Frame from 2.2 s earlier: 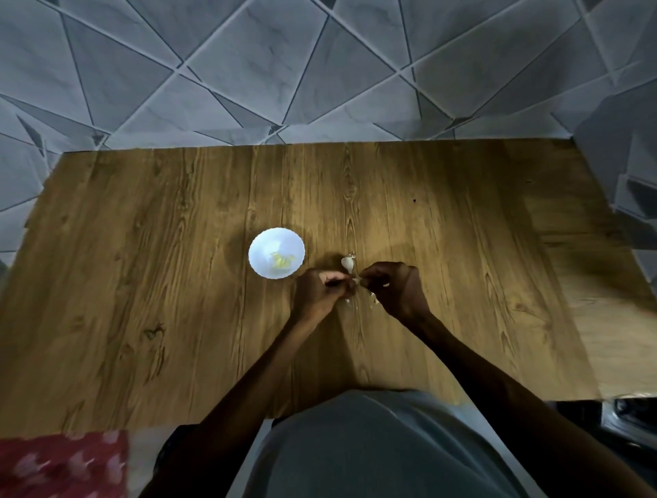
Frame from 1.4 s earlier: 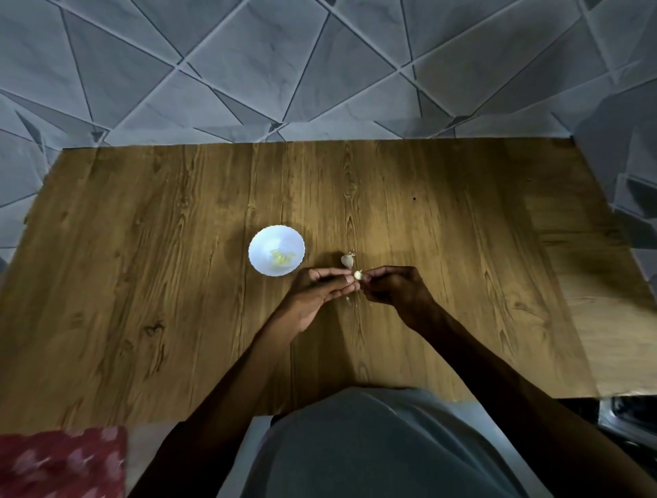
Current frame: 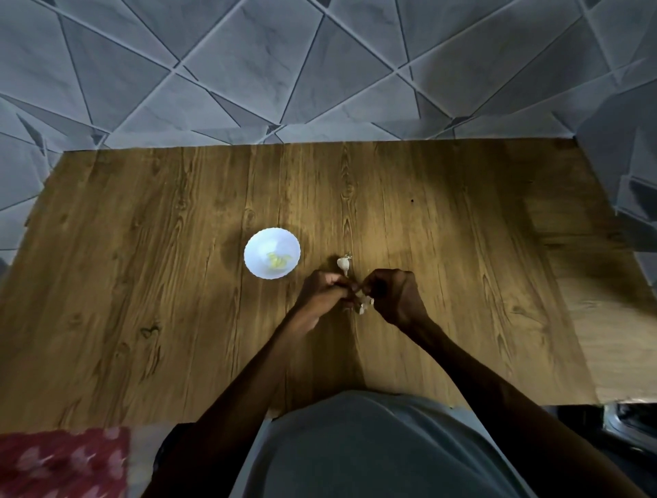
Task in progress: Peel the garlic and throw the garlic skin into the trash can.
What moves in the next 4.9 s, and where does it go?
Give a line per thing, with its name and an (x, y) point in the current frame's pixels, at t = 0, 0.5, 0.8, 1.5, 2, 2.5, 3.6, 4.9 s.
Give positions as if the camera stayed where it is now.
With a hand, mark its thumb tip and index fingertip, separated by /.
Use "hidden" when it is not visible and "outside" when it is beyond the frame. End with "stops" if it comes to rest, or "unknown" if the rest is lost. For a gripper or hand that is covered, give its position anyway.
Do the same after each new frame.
garlic clove: (358, 291) (362, 285) (361, 286) (356, 289) (352, 283) (352, 282) (354, 273) (359, 269)
left hand: (353, 289)/(356, 287) (357, 286)/(358, 283) (360, 290)/(361, 284) (352, 285)/(353, 287) (345, 278)/(347, 280) (350, 287)/(351, 281) (341, 271)/(348, 269) (354, 277)/(357, 280)
right hand: (373, 294)/(364, 292) (377, 290)/(367, 287) (368, 283)/(365, 285) (366, 288)/(362, 288) (357, 290)/(355, 282) (358, 289)/(356, 279) (359, 281)/(358, 271) (363, 274)/(361, 265)

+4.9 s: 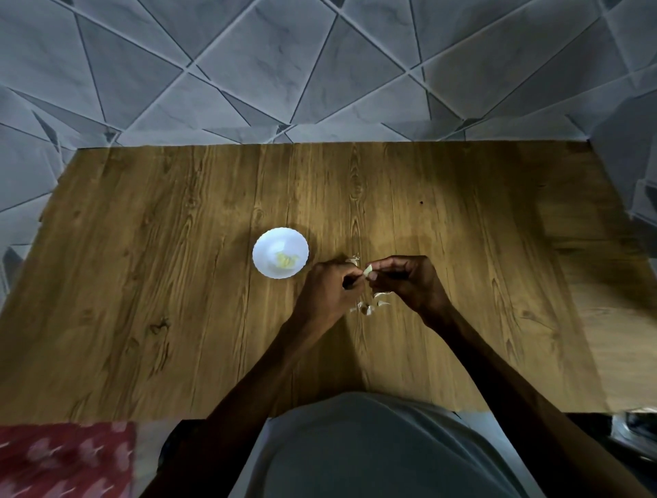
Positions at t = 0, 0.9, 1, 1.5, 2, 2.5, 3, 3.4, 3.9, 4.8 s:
garlic clove: (368, 271) (373, 275) (374, 274) (372, 276) (373, 275) (387, 276) (396, 273) stops
bunch of garlic skins: (369, 307) (369, 307) (369, 307) (369, 307) (369, 307) (369, 307) (369, 307) (355, 303) hidden hidden
left hand: (362, 279)/(366, 282) (355, 278)/(357, 283) (355, 276)/(361, 277) (370, 280)/(372, 275) (365, 275)/(367, 275) (348, 288)/(350, 293) (343, 293)/(343, 296) (319, 298)/(325, 294) (316, 303)/(322, 298) (330, 299)/(348, 291)
right hand: (372, 276)/(370, 267) (377, 279)/(373, 271) (379, 279)/(375, 271) (377, 287)/(374, 277) (378, 279)/(372, 270) (392, 279)/(389, 275) (405, 270)/(398, 266) (362, 318)/(357, 304) (367, 322)/(359, 309) (335, 314)/(322, 312)

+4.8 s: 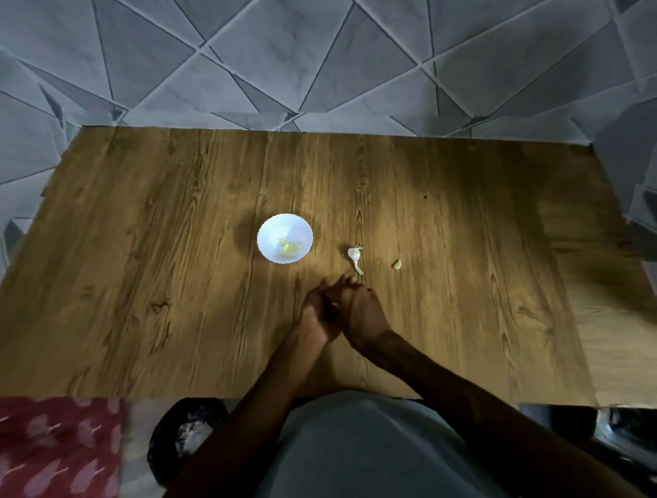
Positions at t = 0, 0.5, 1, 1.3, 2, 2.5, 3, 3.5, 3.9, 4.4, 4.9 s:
bunch of garlic skins: hidden (311, 310) (311, 319) (313, 318) (247, 380) (135, 466) (184, 454) (188, 430) (188, 430) (188, 430) hidden
left hand: (332, 285)/(351, 278) (307, 293)/(319, 287) (307, 303)/(321, 295) (308, 303)/(322, 296) (240, 369)/(243, 369) (96, 476)/(99, 464) (144, 479)/(165, 459) (133, 472)/(152, 451) outside (225, 389)/(232, 381) (350, 296)/(357, 291)
right hand: (337, 300)/(324, 298) (387, 298)/(375, 294) (378, 324)/(371, 315) (374, 307)/(369, 294) (232, 388)/(226, 385) (83, 483)/(58, 494) unknown

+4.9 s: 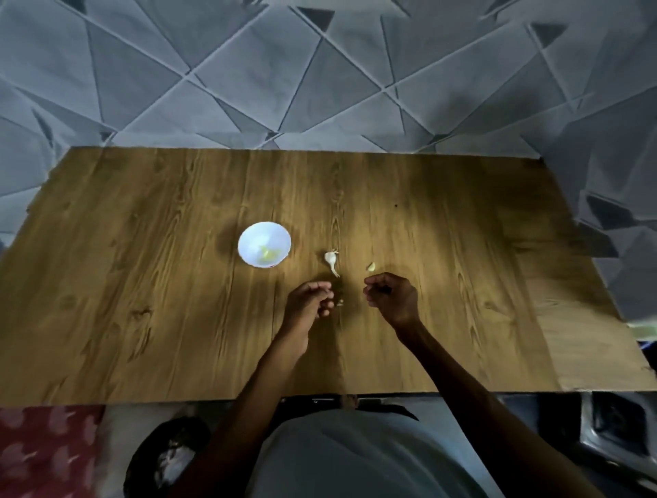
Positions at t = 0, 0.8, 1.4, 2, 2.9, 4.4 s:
garlic bulb with stem: (331, 259) (331, 259) (331, 259) (331, 259) (340, 260) (356, 258)
garlic clove: (371, 267) (334, 249) (269, 246) hidden hidden hidden
left hand: (325, 292)/(332, 288) (303, 290)/(309, 287) (259, 297)/(264, 291) (299, 294)/(303, 291) (338, 261)/(336, 253) (362, 256)/(351, 250)
right hand: (372, 291)/(366, 285) (330, 253)/(332, 256) (273, 237)/(268, 238) (363, 281)/(353, 276) (341, 261)/(339, 254) (356, 255)/(354, 254)

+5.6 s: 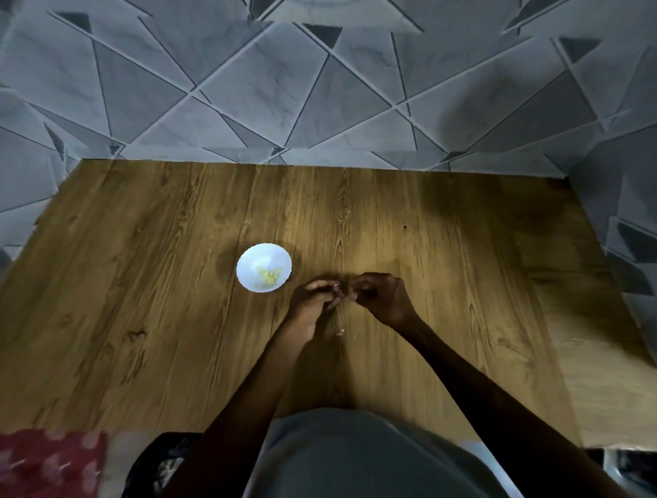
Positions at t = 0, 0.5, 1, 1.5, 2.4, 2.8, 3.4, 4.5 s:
garlic bulb with stem: (353, 294) (361, 282) stops
garlic clove: (338, 291) (348, 319) hidden hidden (339, 327) (341, 317) (348, 309) (343, 294)
left hand: (334, 299)/(338, 289) (338, 323)/(341, 318) (328, 342)/(318, 305) (326, 339)/(317, 305) (325, 324)/(333, 322) (337, 316)/(343, 312) (326, 313)/(335, 312) (336, 294)/(338, 277)
right hand: (354, 292)/(349, 285) (349, 318)/(345, 315) (351, 334)/(361, 312) (349, 333)/(354, 310) (346, 315)/(341, 316) (344, 321)/(345, 318) (359, 311)/(357, 309) (351, 292)/(346, 290)

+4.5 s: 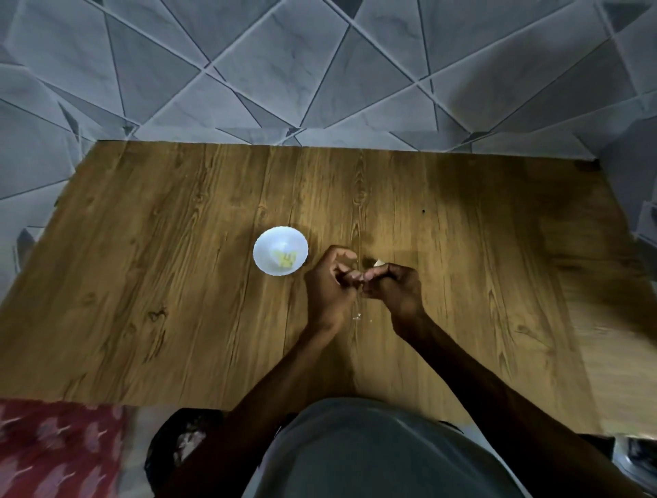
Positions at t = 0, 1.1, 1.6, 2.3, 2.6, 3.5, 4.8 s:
garlic clove: (361, 278) (357, 283) (346, 290) (353, 287) (355, 286) (354, 291) (384, 298)
garlic skin scraps: hidden hidden (363, 297) (350, 309) stops
left hand: (354, 278)/(357, 261) (348, 280)/(340, 266) (339, 287)/(328, 276) (350, 293)/(345, 280) (351, 291)/(348, 280) (348, 292)/(332, 276) (335, 303)/(341, 287)
right hand: (370, 277)/(365, 275) (363, 292)/(365, 286) (375, 296)/(369, 298) (361, 286)/(358, 283) (366, 287)/(362, 283) (362, 287)/(359, 285) (388, 300)/(385, 298)

